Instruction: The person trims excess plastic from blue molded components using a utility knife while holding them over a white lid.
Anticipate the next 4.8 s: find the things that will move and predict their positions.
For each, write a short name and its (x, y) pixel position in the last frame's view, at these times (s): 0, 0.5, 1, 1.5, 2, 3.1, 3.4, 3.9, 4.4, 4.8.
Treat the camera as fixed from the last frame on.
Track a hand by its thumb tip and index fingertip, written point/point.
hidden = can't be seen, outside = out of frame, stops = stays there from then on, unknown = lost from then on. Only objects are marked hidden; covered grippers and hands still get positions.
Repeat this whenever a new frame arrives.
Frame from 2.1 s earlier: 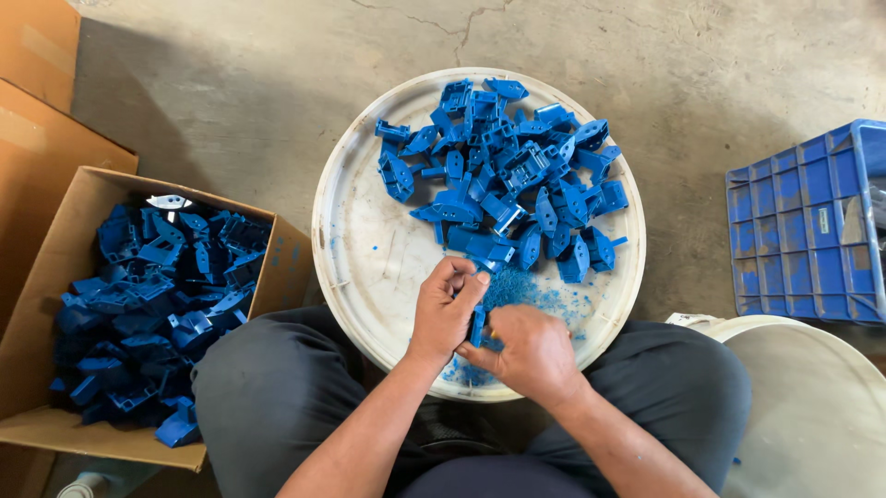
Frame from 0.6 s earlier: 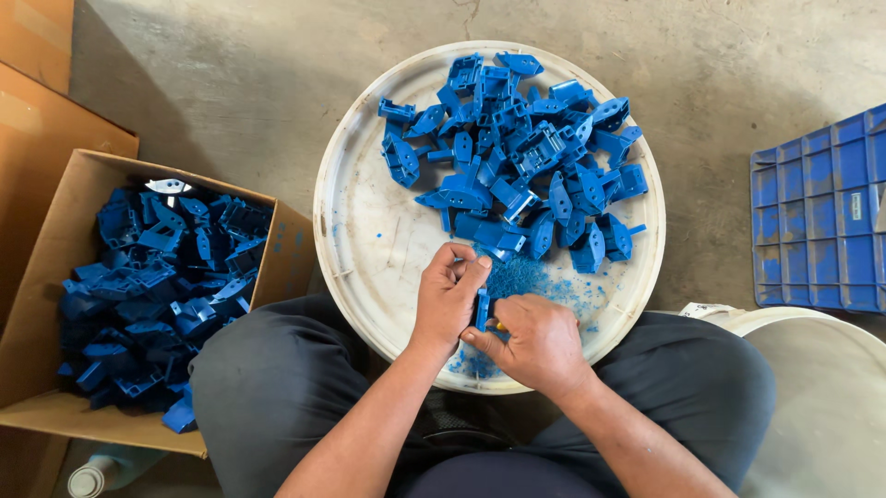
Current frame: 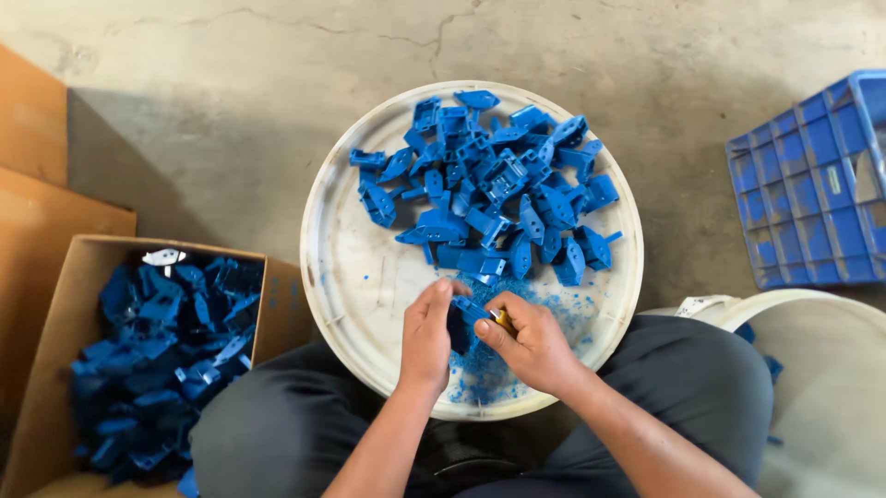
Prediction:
blue molded plastic component: (464, 321) (464, 314) (465, 317) (465, 316) (466, 316) (467, 296) (465, 299) (458, 307) (448, 322) (452, 318)
yellow utility knife: (501, 320) (495, 308) (490, 314) (490, 311) (487, 325) (494, 307) (494, 313) (489, 328) (464, 327) (468, 328)
left hand: (446, 285)/(466, 296) (444, 285)/(466, 299) (446, 285)/(464, 302) (448, 281)/(463, 303) (453, 284)/(458, 313) (463, 306)/(460, 303) (467, 308)/(463, 304) (462, 293)/(455, 295) (437, 277)/(445, 302) (442, 277)/(448, 302)
right hand: (474, 325)/(489, 320) (458, 350)/(492, 308) (455, 356)/(491, 318) (455, 354)/(490, 313) (458, 341)/(494, 336) (463, 328)/(493, 311) (466, 327)/(493, 316) (469, 331)/(496, 333) (472, 327)/(469, 322) (468, 330)/(466, 322)

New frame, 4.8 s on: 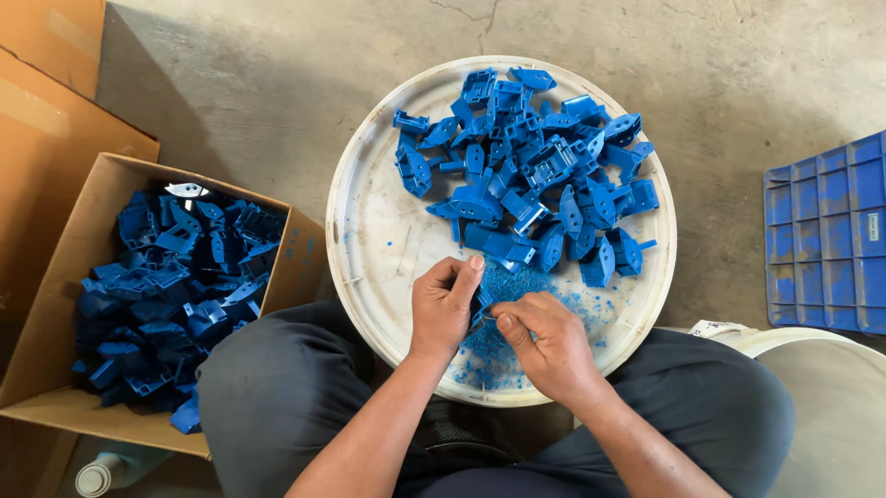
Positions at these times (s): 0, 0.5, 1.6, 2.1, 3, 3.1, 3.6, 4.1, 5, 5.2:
yellow utility knife: (497, 317) (497, 317) hidden (525, 303) (516, 310) (513, 312) (507, 320) stops
left hand: (479, 261)/(479, 287) (482, 263)/(479, 291) (476, 259)/(476, 291) (485, 265)/(486, 284) (495, 271)/(489, 293) (494, 270)/(489, 292) (497, 269)/(487, 292) stops
right hand: (498, 319)/(495, 310) (498, 319)/(496, 312) (503, 303)/(501, 286) (499, 319)/(510, 293) (477, 356)/(511, 309) (474, 361)/(510, 313) (474, 349)/(511, 323) (472, 353)/(510, 316) (472, 344)/(513, 324) (473, 345)/(513, 326)

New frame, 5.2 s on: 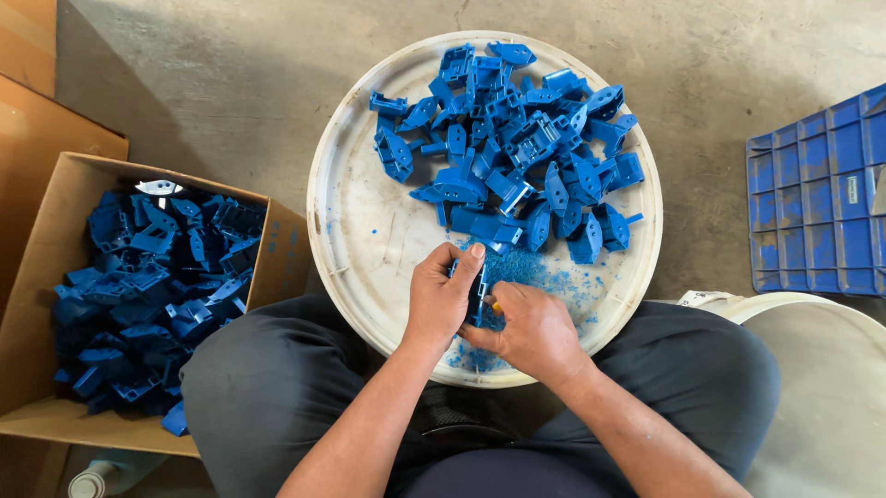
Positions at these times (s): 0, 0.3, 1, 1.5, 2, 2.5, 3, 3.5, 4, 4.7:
blue molded plastic component: (478, 293) (477, 287) (473, 290) (476, 291) (471, 276) (471, 277) (470, 290) (478, 301) (465, 284) (470, 286)
yellow utility knife: (496, 306) (493, 317) (494, 313) (495, 318) (507, 295) (503, 298) (509, 282) (494, 283) (499, 306) (498, 300)
left hand: (479, 249)/(473, 276) (475, 246)/(470, 276) (474, 246)/(469, 275) (471, 246)/(467, 276) (438, 240)/(455, 259) (440, 241)/(455, 262) (456, 246)/(461, 265) (477, 255)/(473, 273) (451, 239)/(452, 264) (458, 241)/(458, 266)
right hand: (461, 333)/(499, 311) (460, 330)/(499, 319) (461, 332)/(500, 318) (462, 333)/(503, 325) (474, 301)/(505, 308) (475, 300)/(503, 313) (512, 278)/(511, 287) (496, 280)/(507, 284) (479, 320)/(491, 304) (464, 319)/(489, 293)

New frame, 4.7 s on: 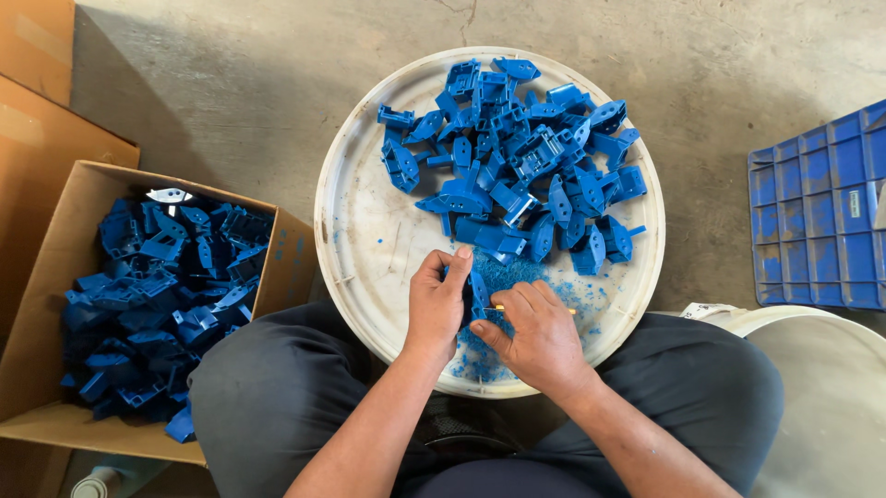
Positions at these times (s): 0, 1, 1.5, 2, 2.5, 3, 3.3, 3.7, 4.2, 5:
blue molded plastic component: (476, 295) (476, 297) (474, 282) (478, 291) (477, 293) (472, 285) (474, 284) (467, 284) (481, 282) (486, 268)
yellow utility knife: (504, 308) (506, 311) (513, 312) (508, 310) (504, 315) (503, 320) (507, 307) (520, 295) (508, 285) (499, 298)
left hand: (465, 250)/(465, 275) (470, 255)/(462, 277) (468, 267)/(474, 264) (453, 258)/(469, 273) (454, 257)/(469, 278) (446, 255)/(462, 269) (441, 253)/(467, 252) (437, 249)/(463, 251) (463, 258)/(470, 274) (480, 241)/(478, 242)
right hand: (470, 327)/(495, 302) (478, 333)/(500, 321) (494, 325)/(494, 322) (474, 333)/(507, 314) (475, 329)/(505, 317) (473, 336)/(509, 330) (469, 328)/(489, 309) (498, 303)/(494, 300) (491, 291)/(491, 282) (509, 316)/(496, 306)

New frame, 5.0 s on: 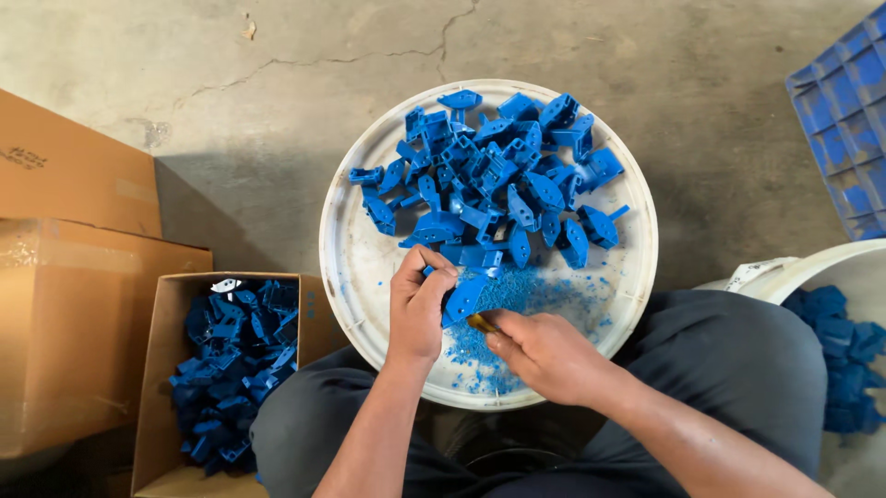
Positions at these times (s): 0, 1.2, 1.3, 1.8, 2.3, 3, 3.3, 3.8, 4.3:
yellow utility knife: (482, 322) (487, 323) (483, 329) (507, 309) (480, 326) (481, 312) (481, 306) (480, 313) (521, 298)
left hand: (449, 273)/(447, 275) (435, 281)/(434, 278) (440, 273)/(441, 272) (450, 285)/(453, 268) (447, 285)/(440, 289) (445, 279)/(443, 286) (444, 279)/(441, 287) (440, 280)/(435, 289) (471, 306)/(459, 311)
right hand: (492, 338)/(484, 330) (485, 346)/(482, 333) (487, 350)/(480, 330) (509, 319)/(494, 311) (485, 339)/(483, 336) (489, 334)/(481, 309) (489, 330)/(481, 305) (484, 332)/(478, 304) (514, 311)/(527, 308)

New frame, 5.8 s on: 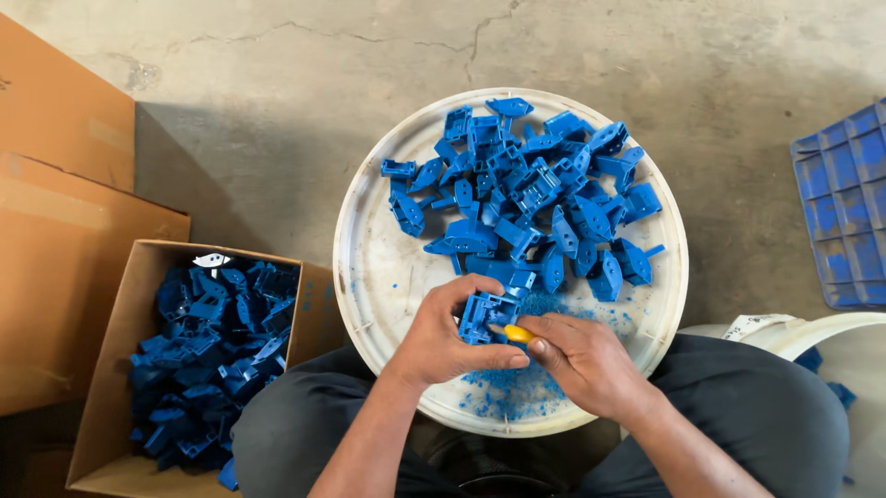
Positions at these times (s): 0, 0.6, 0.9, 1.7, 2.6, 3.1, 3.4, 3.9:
yellow utility knife: (516, 333) (510, 340) (509, 336) (509, 321) (516, 325) (515, 324) (514, 323) (513, 314)
left hand: (521, 362)/(504, 301) (510, 369)/(509, 317) (514, 358)/(504, 315) (522, 337)/(501, 298) (514, 349)/(497, 296) (515, 351)/(502, 303) (515, 347)/(499, 298) (520, 333)/(496, 289)

